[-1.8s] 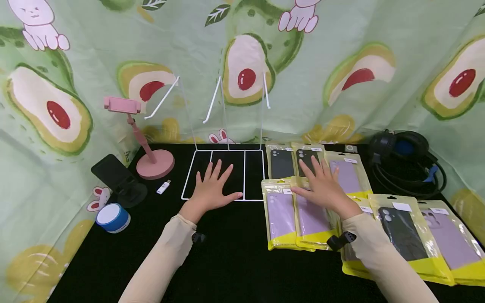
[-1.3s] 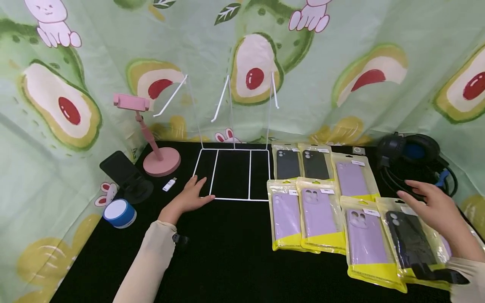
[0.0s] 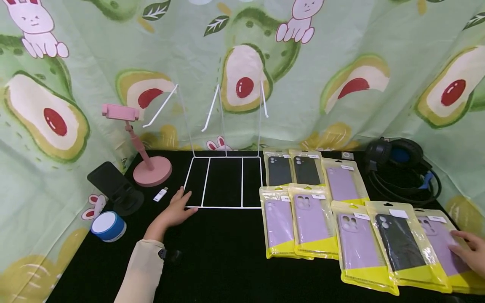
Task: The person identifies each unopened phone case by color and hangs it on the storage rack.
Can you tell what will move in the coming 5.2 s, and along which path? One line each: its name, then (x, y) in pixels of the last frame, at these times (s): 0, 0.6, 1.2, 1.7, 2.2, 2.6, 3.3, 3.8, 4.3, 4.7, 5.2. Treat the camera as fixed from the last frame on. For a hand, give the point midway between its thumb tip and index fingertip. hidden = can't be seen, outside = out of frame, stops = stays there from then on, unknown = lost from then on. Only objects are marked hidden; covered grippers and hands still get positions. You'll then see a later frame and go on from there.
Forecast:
purple phone case in yellow pouch: hidden hidden (342, 172) (229, 166) (225, 153) (224, 123) (222, 119) stops
black phone case in yellow pouch: (403, 245) (403, 245) (403, 245) (403, 245) (403, 245) (403, 245) (403, 245) (403, 245) (403, 245) (403, 243) (399, 217)

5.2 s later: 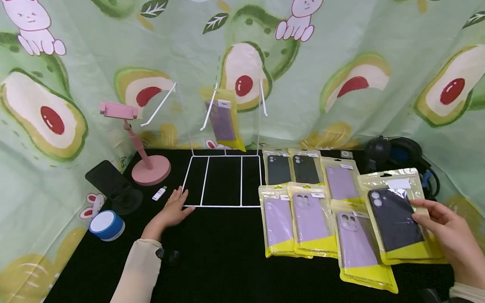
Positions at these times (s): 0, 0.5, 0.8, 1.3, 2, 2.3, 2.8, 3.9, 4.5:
black phone case in yellow pouch: (398, 217) (316, 167) (278, 159) (266, 132) (262, 112) stops
purple phone case in yellow pouch: (360, 246) (360, 246) (360, 246) (360, 246) (360, 246) (360, 246) (360, 246) (371, 235) (298, 198)
right hand: (403, 203) (332, 161) (296, 153) (278, 127) (290, 128) (317, 157) (368, 213) (370, 212) (307, 179)

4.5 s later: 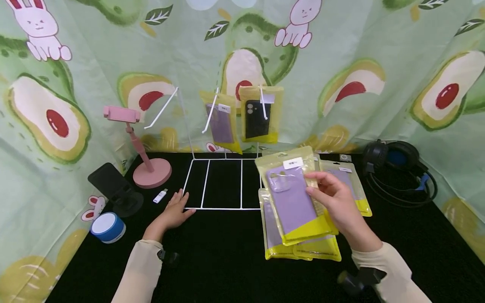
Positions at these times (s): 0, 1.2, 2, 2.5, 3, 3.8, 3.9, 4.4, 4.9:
purple phone case in yellow pouch: (296, 196) (226, 146) (226, 120) stops
purple phone case in yellow pouch: (317, 245) (317, 245) (317, 245) (317, 245) (317, 245) (318, 220) (320, 216) (294, 187) (230, 173)
right hand: (305, 180) (234, 133) (245, 135) (286, 178) (327, 210) (324, 214) (324, 210) (302, 189) (250, 174)

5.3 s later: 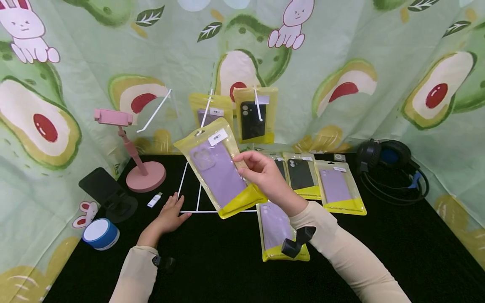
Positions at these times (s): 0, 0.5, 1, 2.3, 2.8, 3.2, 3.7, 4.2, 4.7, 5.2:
purple phone case in yellow pouch: (219, 169) (221, 144) (221, 137) (217, 130) stops
purple phone case in yellow pouch: (278, 226) (278, 226) (278, 226) (278, 226) (281, 224) (278, 224) (279, 222) (273, 193) (225, 179) (222, 162)
right hand: (237, 165) (234, 142) (233, 140) (296, 210) (290, 223) (286, 223) (283, 226) (289, 208) (252, 194) (243, 173)

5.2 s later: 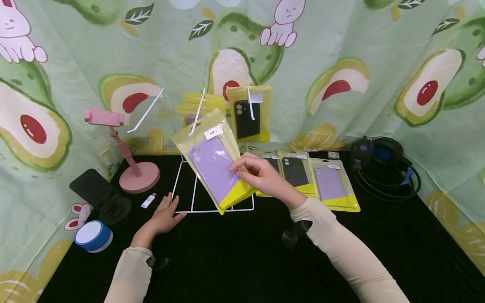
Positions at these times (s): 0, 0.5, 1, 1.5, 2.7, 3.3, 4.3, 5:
purple phone case in yellow pouch: (214, 162) (210, 142) (207, 137) stops
purple phone case in yellow pouch: (332, 184) (332, 184) (332, 184) (332, 184) (331, 185) (313, 173) (215, 165) (211, 147)
right hand: (236, 172) (228, 156) (244, 168) (303, 171) (342, 189) (330, 183) (247, 176) (235, 155)

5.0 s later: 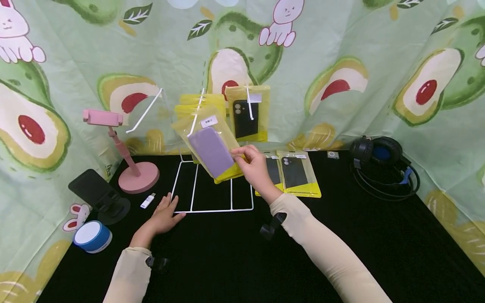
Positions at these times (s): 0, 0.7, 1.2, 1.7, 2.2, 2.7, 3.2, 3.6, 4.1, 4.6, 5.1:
black phone case in yellow pouch: (296, 173) (296, 173) (296, 173) (296, 173) (298, 175) (304, 174) (293, 164) (266, 156) (260, 136) (252, 123) (248, 118)
right hand: (235, 155) (237, 168) (285, 170) (307, 168) (310, 173) (317, 174) (315, 170) (291, 161) (278, 140) (270, 135) (284, 160)

